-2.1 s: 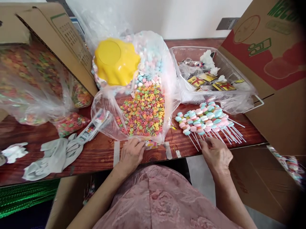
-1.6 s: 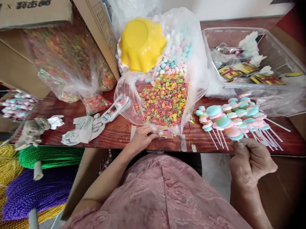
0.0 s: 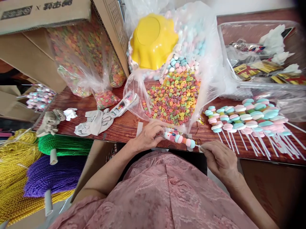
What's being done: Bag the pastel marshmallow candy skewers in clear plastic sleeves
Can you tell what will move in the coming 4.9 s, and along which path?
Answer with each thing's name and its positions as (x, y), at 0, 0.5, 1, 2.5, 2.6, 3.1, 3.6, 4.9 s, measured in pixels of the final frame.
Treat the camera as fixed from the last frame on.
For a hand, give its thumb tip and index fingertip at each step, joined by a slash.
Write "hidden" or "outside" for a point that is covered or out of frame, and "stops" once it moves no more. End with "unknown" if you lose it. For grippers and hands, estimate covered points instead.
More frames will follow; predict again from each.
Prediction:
pastel marshmallow skewer: (181, 139) (174, 140) (172, 133) (163, 131) (162, 130) (159, 127) (169, 125) (157, 140)
clear printed plastic sleeve: (167, 134) (167, 136) (166, 132) (161, 132) (161, 130) (158, 129) (168, 129) (156, 141)
left hand: (164, 136)/(165, 134) (164, 137)/(164, 135) (173, 136)/(177, 130) (170, 147)/(171, 134) (168, 142)/(169, 134) (165, 121)/(162, 123) (170, 122)/(170, 128) (162, 142)/(158, 148)
right hand: (203, 148)/(199, 149) (195, 150)/(192, 152) (198, 137)/(195, 142) (167, 134)/(168, 134) (171, 131)/(170, 133) (173, 122)/(175, 108) (174, 122)/(171, 122) (166, 141)/(159, 137)

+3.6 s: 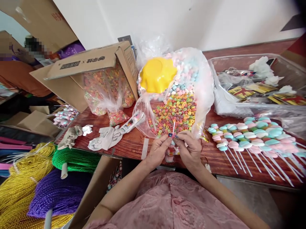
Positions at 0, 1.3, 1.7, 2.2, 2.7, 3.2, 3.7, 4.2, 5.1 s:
pastel marshmallow skewer: (172, 141) (162, 156) (169, 163) (168, 153) (169, 158) (168, 157) (168, 154) (170, 151) (155, 174)
clear printed plastic sleeve: (172, 145) (161, 157) (168, 162) (167, 154) (169, 161) (167, 158) (168, 156) (169, 152) (149, 175)
gold twist tie: hidden hidden hidden hidden (206, 152) (170, 152) (168, 148) (169, 144) hidden
left hand: (173, 138)/(174, 144) (167, 158)/(163, 164) (173, 166)/(169, 171) (174, 156)/(172, 163) (179, 155)/(179, 160) (173, 156)/(174, 159) (172, 152)/(169, 162) (172, 148)/(168, 158) (169, 181)/(167, 183)
right hand: (177, 138)/(174, 139) (171, 158)/(164, 153) (176, 161)/(175, 167) (201, 158)/(206, 163) (206, 156)/(202, 157) (179, 157)/(168, 151) (176, 155)/(167, 149) (172, 154)/(173, 157) (170, 172)/(167, 175)

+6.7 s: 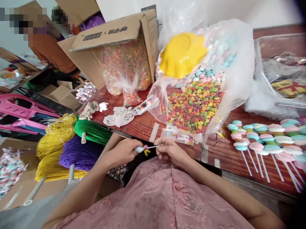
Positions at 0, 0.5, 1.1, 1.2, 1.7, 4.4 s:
pastel marshmallow skewer: hidden hidden (267, 139) (269, 139) outside (210, 133)
left hand: (139, 150)/(141, 152) (180, 141)/(181, 141) (178, 135)/(181, 137) (179, 134)/(179, 137) (178, 136)/(179, 138) (207, 126)/(205, 119)
right hand: (158, 148)/(158, 146) (213, 147)/(207, 146) (276, 157)/(270, 158) (282, 157)/(276, 157) outside (227, 160)/(227, 158)

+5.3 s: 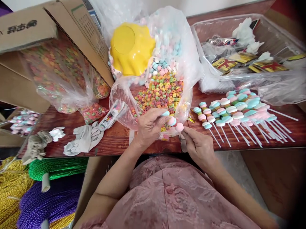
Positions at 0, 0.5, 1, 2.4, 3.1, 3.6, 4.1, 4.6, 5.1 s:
pastel marshmallow skewer: (172, 121) hidden hidden (177, 143) (180, 144) (177, 147) (177, 140) (179, 145) (180, 150)
clear printed plastic sleeve: (154, 136) (154, 136) (154, 136) (156, 138) (158, 138) (158, 140) (159, 141) (160, 141) (160, 144)
left hand: (168, 119)/(168, 113) (148, 131)/(148, 119) (89, 136)/(86, 142) (159, 141)/(158, 140) (159, 143)/(160, 142) (160, 143)/(159, 142) (160, 145)/(160, 145) (159, 141)/(158, 144) (160, 145)/(160, 147)

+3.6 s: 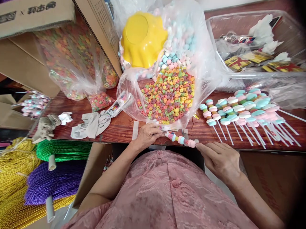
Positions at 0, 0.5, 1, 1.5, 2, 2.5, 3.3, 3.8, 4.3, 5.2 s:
pastel marshmallow skewer: (181, 140) (181, 134) (183, 138) (184, 143) (184, 145) (183, 143) (181, 137) (182, 136) (182, 139) (170, 138)
clear printed plastic sleeve: (163, 130) (164, 132) (166, 131) (167, 135) (168, 137) (168, 140) (167, 136) (166, 132) (170, 137) (160, 137)
left hand: (164, 135)/(163, 134) (164, 136)/(164, 137) (163, 133)/(161, 135) (164, 137)/(163, 139) (165, 138)/(163, 139) (162, 138)/(165, 142) (165, 138)/(165, 141) (164, 135)/(164, 137) (168, 140)/(168, 143) (179, 143)/(166, 139)
right hand: (201, 148)/(194, 146) (200, 139)/(194, 140) (204, 145)/(198, 145) (207, 149)/(201, 147) (211, 150)/(201, 149) (206, 142)/(200, 143) (205, 139)/(199, 138) (205, 141)/(198, 141) (206, 138)/(198, 141) (193, 142)/(183, 143)

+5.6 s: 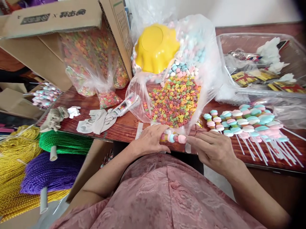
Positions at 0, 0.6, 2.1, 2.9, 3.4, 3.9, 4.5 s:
pastel marshmallow skewer: (171, 138) (161, 142) (162, 103) (153, 111) (150, 112) (143, 106) (140, 105)
clear printed plastic sleeve: (163, 137) (159, 141) (139, 84) (134, 97) (134, 100) stops
left hand: (171, 152)/(171, 131) (166, 142)/(162, 142) (154, 74)/(155, 84) (146, 88)/(147, 102) (142, 93)/(147, 105) (144, 94)/(147, 105) (149, 104)/(154, 110)
right hand: (198, 141)/(186, 141) (178, 143)/(173, 145) (174, 118)/(171, 117) (167, 120)/(163, 120) (163, 123)/(158, 123) (158, 119)/(156, 121) (156, 118)/(157, 125)

